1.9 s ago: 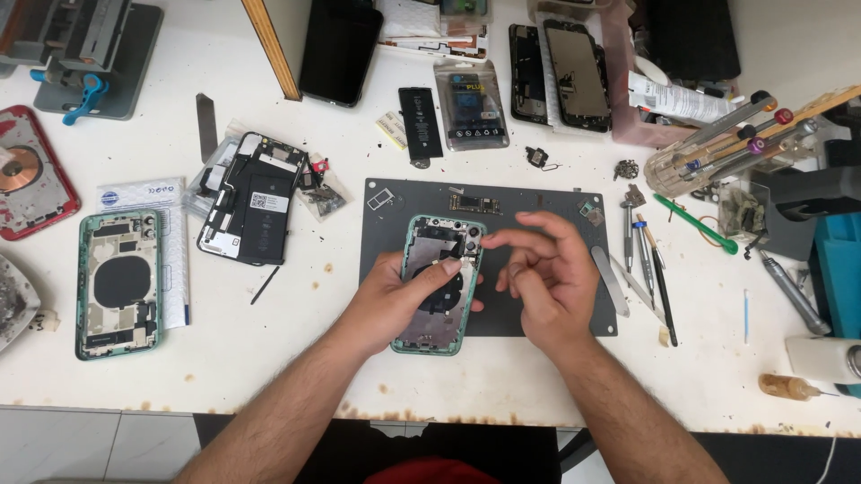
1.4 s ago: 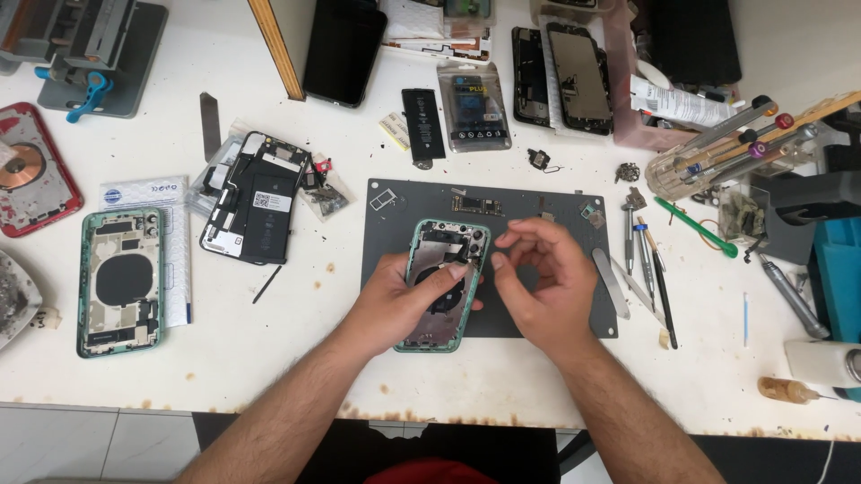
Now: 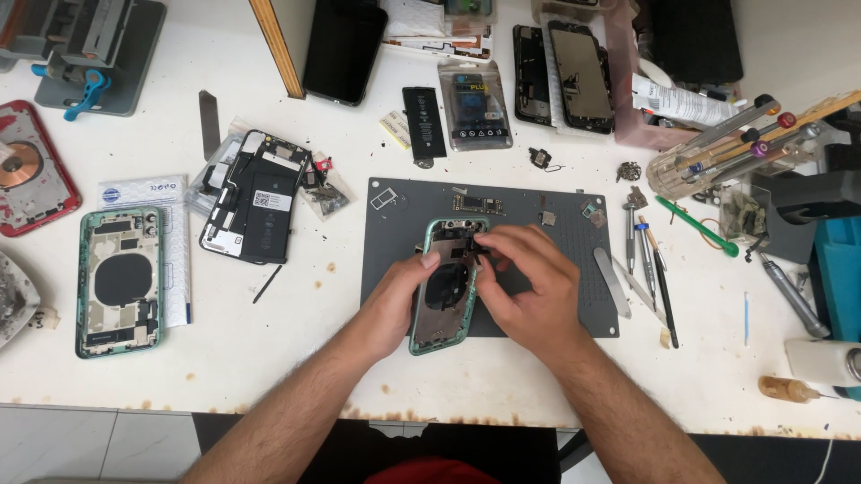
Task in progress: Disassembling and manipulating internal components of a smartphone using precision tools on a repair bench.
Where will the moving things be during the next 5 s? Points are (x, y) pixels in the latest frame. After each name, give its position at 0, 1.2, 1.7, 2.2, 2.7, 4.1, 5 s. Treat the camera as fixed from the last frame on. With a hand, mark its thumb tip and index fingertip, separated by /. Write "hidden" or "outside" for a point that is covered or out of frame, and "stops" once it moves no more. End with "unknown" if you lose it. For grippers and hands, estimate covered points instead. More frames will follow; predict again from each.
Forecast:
green phone housing with dark interior: (447, 286) (459, 293) (463, 294) (466, 296) (467, 294) (462, 292) (459, 293)
left hand: (443, 250)/(481, 260) (445, 254)/(481, 249) (445, 254)/(485, 255) (449, 249)/(494, 276) (452, 246)/(490, 289) (444, 244)/(486, 273) (434, 253)/(478, 255)
right hand: (484, 255)/(476, 237) (474, 251)/(485, 236) (479, 248)/(487, 241) (482, 248)/(489, 244) (484, 247)/(489, 244) (480, 249)/(491, 246) (476, 255)/(487, 234)

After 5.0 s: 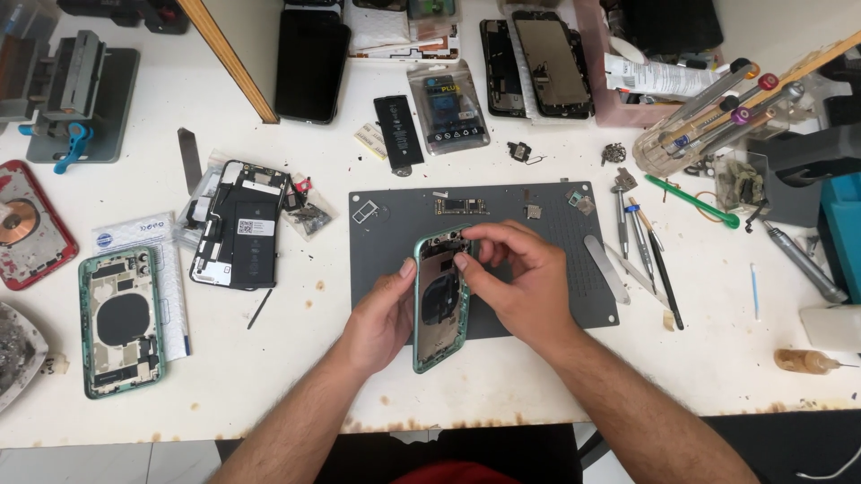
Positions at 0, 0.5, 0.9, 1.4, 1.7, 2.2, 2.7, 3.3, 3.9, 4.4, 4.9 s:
green phone housing with dark interior: (443, 298) (440, 298) (452, 310) (459, 313) (460, 312) (459, 311) (457, 313) (457, 313) (426, 292) (431, 297) (433, 299)
left hand: (413, 261)/(459, 258) (413, 255)/(459, 276) (432, 270)/(463, 283) (442, 287)/(462, 251) (445, 288)/(461, 249) (447, 285)/(462, 248) (442, 284)/(458, 249) (441, 281)/(459, 250) (397, 253)/(449, 248) (404, 257)/(452, 263) (404, 256)/(442, 271)
right hand: (456, 258)/(464, 236) (453, 261)/(464, 235) (457, 256)/(457, 243) (456, 263)/(467, 263) (458, 261)/(470, 264) (461, 259)/(465, 257) (460, 264)/(454, 263) (460, 265)/(453, 266) (443, 266)/(451, 243) stops

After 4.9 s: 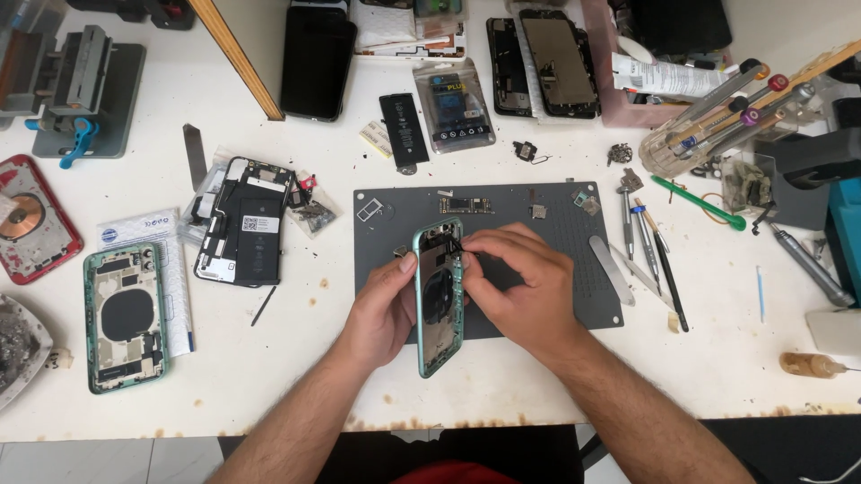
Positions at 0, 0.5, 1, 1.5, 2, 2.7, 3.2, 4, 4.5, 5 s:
green phone housing with dark interior: (439, 298) (441, 304) (440, 305) (444, 310) (450, 317) (447, 316) (445, 316) (427, 311) (437, 318) (430, 312)
left hand: (410, 255)/(448, 270) (411, 245)/(464, 252) (412, 242)/(467, 245) (414, 255)/(466, 259) (428, 251)/(448, 295) (424, 251)/(441, 296) (420, 265)/(438, 296) (406, 261)/(468, 272) (467, 289)/(472, 301) (438, 274)/(461, 282)
right hand: (468, 254)/(460, 245) (468, 248)/(465, 238) (467, 252)/(459, 241) (457, 251)/(457, 239) (455, 251)/(450, 246) (453, 253)/(453, 249) (453, 258)/(457, 254) (483, 262)/(488, 232) (467, 266)/(465, 247) (647, 234)/(637, 210)

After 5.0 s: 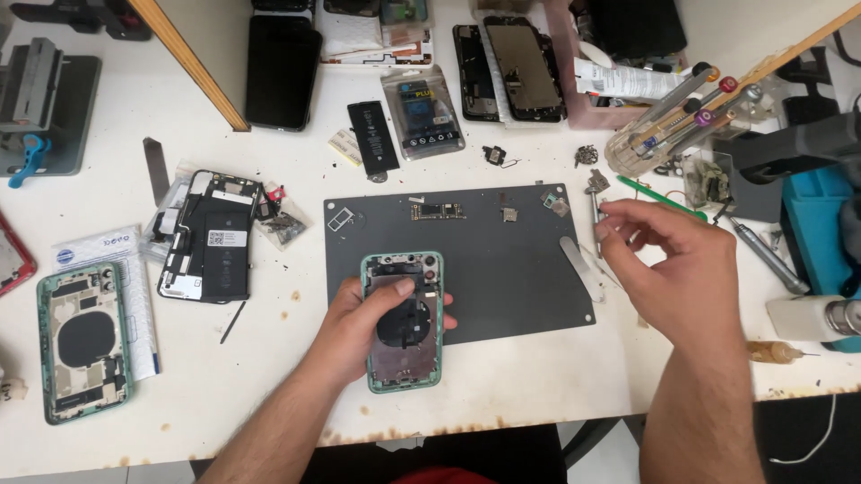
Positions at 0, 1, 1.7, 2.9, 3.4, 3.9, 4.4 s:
green phone housing with dark interior: (404, 321) (398, 272) stops
silver tweezers: (600, 266) hidden (517, 228) (499, 240) (497, 225) (506, 223) (440, 266)
left hand: (410, 283)/(434, 289) (410, 245)/(402, 247) (439, 256)/(442, 251) (437, 251)/(445, 246) (437, 253)/(446, 241) (438, 255)/(446, 244) (383, 241)/(407, 236)
right hand: (612, 234)/(602, 212) (632, 251)/(629, 246) (496, 225)/(488, 215) (484, 231)/(461, 228) (488, 220)/(461, 218) (501, 217)/(473, 215) (429, 260)/(417, 254)

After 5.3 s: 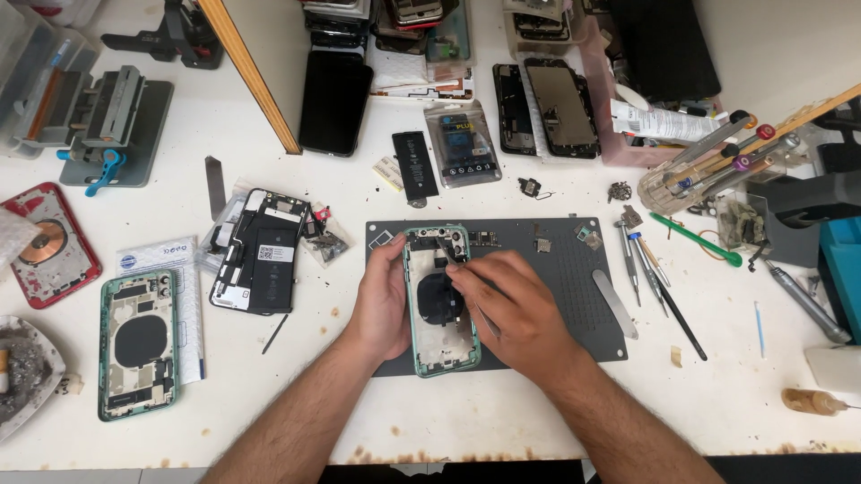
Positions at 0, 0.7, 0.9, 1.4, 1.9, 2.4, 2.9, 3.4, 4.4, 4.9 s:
silver tweezers: (470, 290) (474, 290) (472, 291) (472, 297) (467, 290) (469, 293) (473, 286) (507, 292) (486, 279) (494, 275)
left hand: (396, 230)/(442, 236) (399, 231)/(444, 240) (403, 229)/(446, 231) (400, 229)/(442, 223) (398, 227)/(442, 221) (399, 226)/(444, 223) (399, 230)/(434, 224) (426, 238)/(447, 241) (390, 232)/(454, 221) (420, 237)/(456, 218)
right hand: (463, 276)/(446, 271) (462, 278)/(448, 271) (461, 278)/(447, 270) (458, 289)/(445, 285) (462, 278)/(447, 274) (461, 279)/(447, 275) (466, 274)/(451, 270) (490, 275)/(476, 263) (456, 285)/(455, 261) (469, 273)/(464, 254)

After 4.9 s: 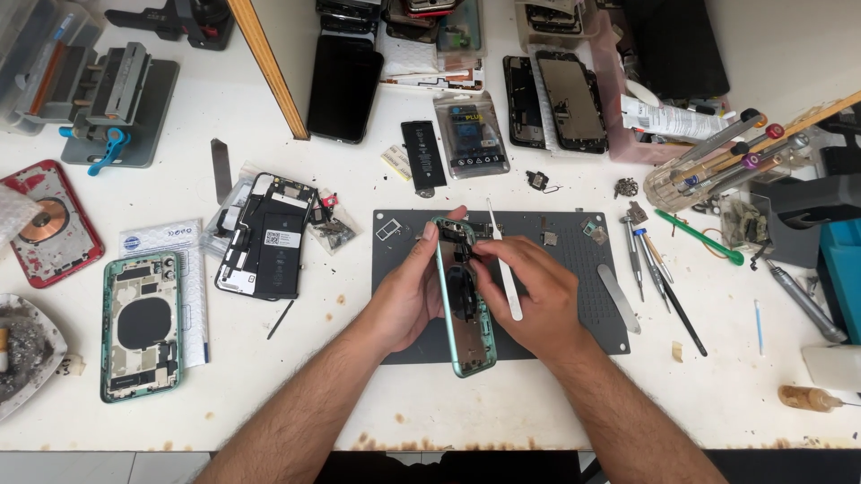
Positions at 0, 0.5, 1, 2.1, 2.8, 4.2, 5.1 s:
left hand: (431, 226)/(465, 209) (435, 227)/(475, 215) (437, 226)/(479, 218) (441, 231)/(484, 224) (443, 231)/(492, 223) (444, 229)/(491, 219) (432, 228)/(476, 220)
right hand: (478, 264)/(474, 244) (480, 259)/(480, 242) (487, 256)/(485, 238) (482, 257)/(483, 242) (489, 252)/(489, 240) (495, 252)/(499, 237) (482, 264)/(486, 238)

